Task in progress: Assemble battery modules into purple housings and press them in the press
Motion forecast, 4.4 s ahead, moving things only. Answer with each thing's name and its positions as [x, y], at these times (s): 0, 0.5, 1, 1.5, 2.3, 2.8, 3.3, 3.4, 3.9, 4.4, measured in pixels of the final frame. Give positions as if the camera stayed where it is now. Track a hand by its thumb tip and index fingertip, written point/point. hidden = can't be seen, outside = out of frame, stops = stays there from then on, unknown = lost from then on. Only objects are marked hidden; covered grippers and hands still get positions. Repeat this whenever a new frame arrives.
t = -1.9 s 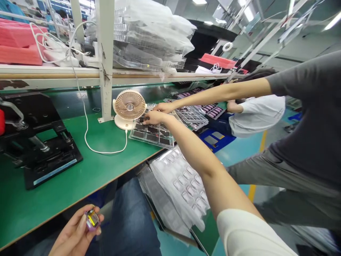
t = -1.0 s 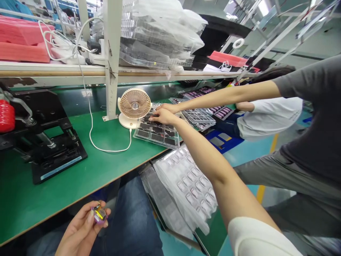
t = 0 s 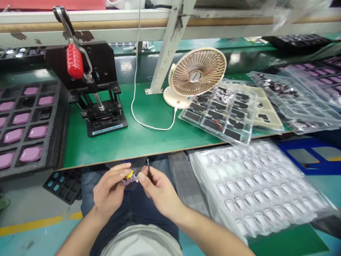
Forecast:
purple housing with battery: [128, 176] [131, 178] [133, 179] [133, 183] [116, 173] [142, 186] [159, 182] [157, 182] [158, 181] [142, 187]
black tweezers: [149, 170] [148, 172] [147, 173] [143, 173] [156, 176] [196, 185] [226, 192] [230, 193] [249, 195] [168, 186]
left hand: [126, 177]/[125, 175] [128, 180]/[131, 180] [133, 181]/[135, 182] [134, 180]/[133, 179] [119, 173]/[111, 168] [140, 188]/[136, 185] [162, 179]/[157, 174] [161, 180]/[157, 174] [155, 178]/[158, 171] [137, 187]/[142, 175]
right hand: [139, 173]/[143, 183] [138, 176]/[140, 183] [136, 179]/[140, 175] [140, 179]/[131, 184] [158, 156]/[141, 159] [145, 180]/[148, 193] [189, 186]/[186, 191] [218, 188]/[214, 190] [237, 193]/[237, 194] [151, 180]/[149, 176]

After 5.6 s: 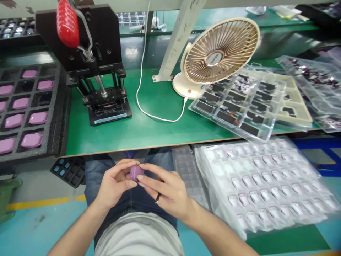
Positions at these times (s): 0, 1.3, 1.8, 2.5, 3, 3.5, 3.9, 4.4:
purple housing with battery: [136, 174] [132, 171] [134, 172] [113, 125] [93, 137] [105, 112] hidden hidden
closed purple housing: hidden hidden hidden hidden [107, 105] [120, 108] [131, 129] [85, 109]
black tweezers: [158, 198] [142, 185] [148, 159] [88, 63] [116, 113] [125, 117] [142, 143] [117, 94]
press lever with red handle: [68, 24] [68, 24] [68, 24] [84, 44] outside stops
purple housing cover: [137, 172] [132, 170] [134, 171] [113, 125] [93, 136] [105, 112] hidden hidden
left hand: [137, 184]/[134, 164] [130, 171]/[129, 163] [125, 173]/[136, 168] [112, 124]/[117, 121] [93, 138]/[97, 132] [99, 115]/[106, 108] [110, 112]/[113, 103] [114, 115]/[112, 99]
right hand: [144, 183]/[137, 179] [135, 178]/[138, 179] [133, 163]/[143, 177] [55, 15]/outside [110, 109]/[106, 105] [118, 111]/[114, 103] [129, 136]/[126, 126] outside

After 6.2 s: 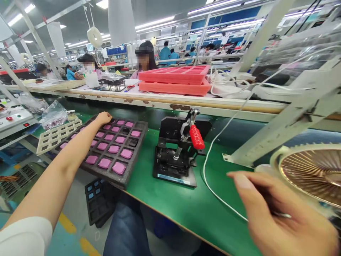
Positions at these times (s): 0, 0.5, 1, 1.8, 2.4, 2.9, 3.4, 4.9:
purple housing with battery: hidden [108, 115] [153, 200] [175, 228] [174, 228] [175, 223] [179, 243] outside
black tweezers: [278, 213] [254, 227] [226, 246] outside outside outside [227, 150] outside
left hand: [115, 117]/[112, 115] [114, 112]/[114, 112] [160, 198]/[159, 190] [187, 231]/[181, 214] [184, 229]/[175, 205] [176, 218]/[178, 209] [177, 233]/[183, 226] [183, 250]/[179, 226]
right hand: [234, 175]/[234, 177] [288, 215]/[249, 213] [199, 231]/[196, 221] [191, 252]/[192, 244] [191, 255]/[190, 246] [222, 241]/[224, 235] [222, 147]/[219, 146] outside

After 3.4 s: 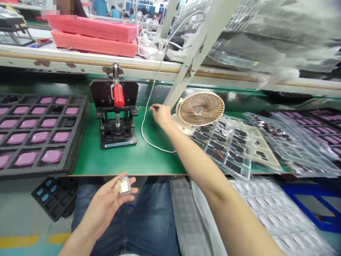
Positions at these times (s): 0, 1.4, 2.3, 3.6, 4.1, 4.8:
purple housing with battery: [124, 186] [131, 193] [132, 182] [140, 196] [152, 203] [171, 215]
black tweezers: [155, 107] [251, 123] [156, 205] [173, 220] [269, 209] [207, 217]
small electronic module: hidden [239, 127] [137, 188] hidden hidden hidden
left hand: [122, 180]/[128, 172] [128, 188]/[127, 174] [133, 184]/[129, 175] [136, 190]/[135, 178] unknown
right hand: [151, 106]/[150, 105] [239, 127]/[241, 128] [141, 192]/[139, 188] [161, 207]/[161, 194] [263, 211]/[270, 212] [197, 204]/[196, 208]

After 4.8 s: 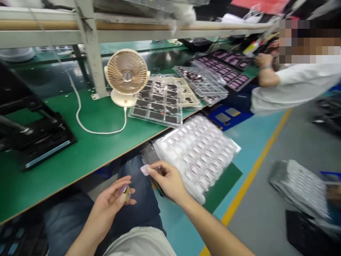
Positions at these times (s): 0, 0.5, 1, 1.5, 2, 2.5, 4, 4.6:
purple housing with battery: [126, 193] [93, 205] [85, 202] [85, 201] [84, 196] [82, 204] [50, 162] [9, 172]
black tweezers: [159, 171] [121, 179] [114, 214] [113, 217] [106, 219] [105, 217] outside [46, 150]
purple housing cover: [145, 170] [103, 190] [88, 198] [86, 200] [84, 195] [83, 203] [50, 162] [8, 171]
left hand: [124, 193]/[127, 183] [90, 207]/[99, 190] [87, 211]/[85, 189] [87, 210]/[84, 190] [84, 202]/[85, 185] [79, 205]/[78, 198] [47, 163]/[54, 156] [16, 172]/[14, 163]
right hand: [150, 166]/[153, 168] [106, 192]/[108, 189] [98, 206]/[89, 202] [98, 207]/[89, 204] [96, 202]/[88, 196] [89, 209]/[99, 209] outside [41, 145]/[36, 142]

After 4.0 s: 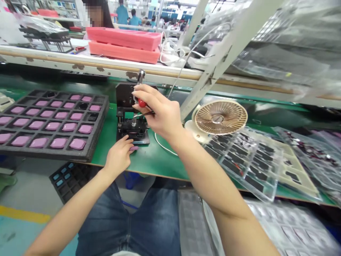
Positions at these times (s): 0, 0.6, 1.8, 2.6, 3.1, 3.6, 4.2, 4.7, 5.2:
purple housing with battery: hidden [131, 129] [117, 133] [78, 107] [63, 96] stops
purple housing with battery: [134, 149] [120, 141] hidden hidden [132, 129] hidden hidden hidden hidden
black tweezers: [145, 114] [134, 140] [121, 143] [48, 83] [137, 40] [147, 123] [173, 146] [169, 159] [164, 174]
press lever with red handle: [142, 100] [141, 54] [141, 54] [141, 54] [148, 51] [142, 92] [144, 96] stops
purple housing cover: hidden [131, 129] [116, 132] [78, 106] [63, 96] stops
purple housing cover: [134, 149] [120, 140] hidden hidden [132, 129] hidden hidden hidden hidden
left hand: [132, 147]/[137, 146] [121, 143]/[123, 137] unknown
right hand: [139, 102]/[134, 91] [135, 135]/[132, 131] [113, 139]/[111, 129] [50, 82]/[62, 85] [138, 53]/[140, 60] [137, 102]/[136, 83] [168, 141]/[161, 152] unknown

